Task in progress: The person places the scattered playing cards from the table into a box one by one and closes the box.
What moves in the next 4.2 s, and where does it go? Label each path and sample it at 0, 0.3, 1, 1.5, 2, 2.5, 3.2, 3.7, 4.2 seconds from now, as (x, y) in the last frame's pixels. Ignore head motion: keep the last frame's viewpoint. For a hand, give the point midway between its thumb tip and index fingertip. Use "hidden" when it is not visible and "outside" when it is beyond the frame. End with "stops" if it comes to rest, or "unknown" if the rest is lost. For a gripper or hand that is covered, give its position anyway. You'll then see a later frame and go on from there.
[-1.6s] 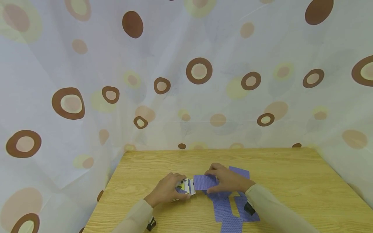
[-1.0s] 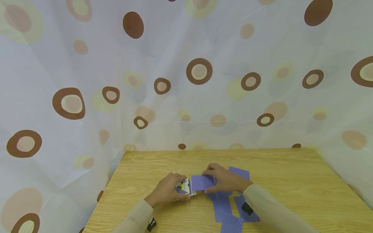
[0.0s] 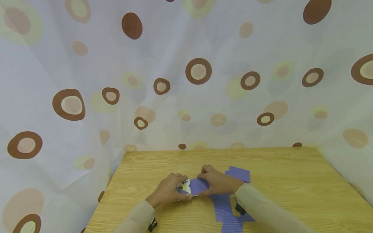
right hand: (201, 184) (199, 185) (199, 184) (196, 186) (196, 186) (203, 181) (234, 180) (243, 176) (244, 174)

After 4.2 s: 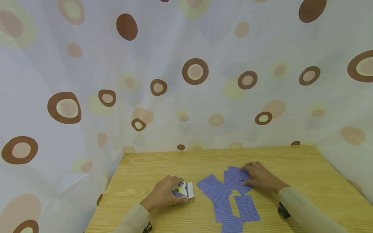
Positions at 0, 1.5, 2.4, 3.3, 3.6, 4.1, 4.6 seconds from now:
blue-backed playing card: (239, 173) (242, 172) (240, 175) (236, 178) (234, 179) (231, 180) (228, 181)
right hand: (243, 174) (247, 174) (245, 175) (240, 178) (239, 178) (236, 179) (232, 179)

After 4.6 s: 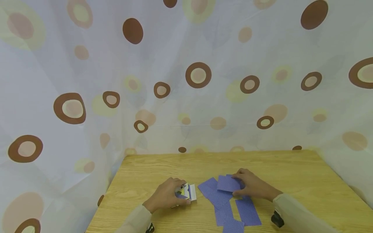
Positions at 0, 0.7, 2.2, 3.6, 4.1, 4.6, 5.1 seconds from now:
blue-backed playing card: (229, 184) (224, 185) (214, 185) (206, 185) (204, 186) (201, 189) (200, 191)
right hand: (234, 182) (229, 182) (219, 183) (212, 183) (210, 184) (207, 187) (205, 188)

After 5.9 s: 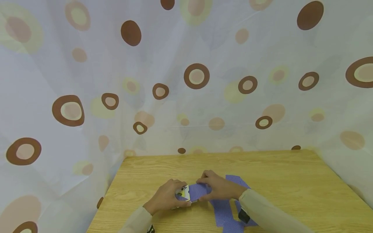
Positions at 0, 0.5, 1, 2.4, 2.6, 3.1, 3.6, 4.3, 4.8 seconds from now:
right hand: (201, 188) (197, 190) (196, 190) (196, 188) (199, 185) (220, 184) (237, 192) (244, 198) (246, 189)

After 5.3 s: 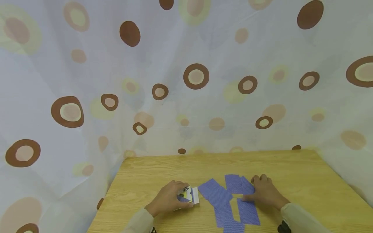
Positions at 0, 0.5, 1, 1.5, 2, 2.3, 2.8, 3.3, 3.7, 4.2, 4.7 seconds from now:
blue-backed playing card: (248, 212) (250, 211) (252, 208) (253, 209) (253, 208) (254, 207) (255, 206) (254, 206) (261, 206) stops

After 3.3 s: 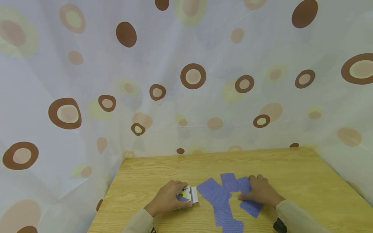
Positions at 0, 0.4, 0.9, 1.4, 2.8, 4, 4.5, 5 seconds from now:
blue-backed playing card: (245, 186) (246, 186) (245, 186) (245, 186) (241, 181) (239, 176) (234, 179) (231, 180)
blue-backed playing card: (253, 204) (260, 204) stops
right hand: (247, 184) (251, 185) (249, 187) (250, 187) (245, 182) (244, 177) (239, 177) (235, 179)

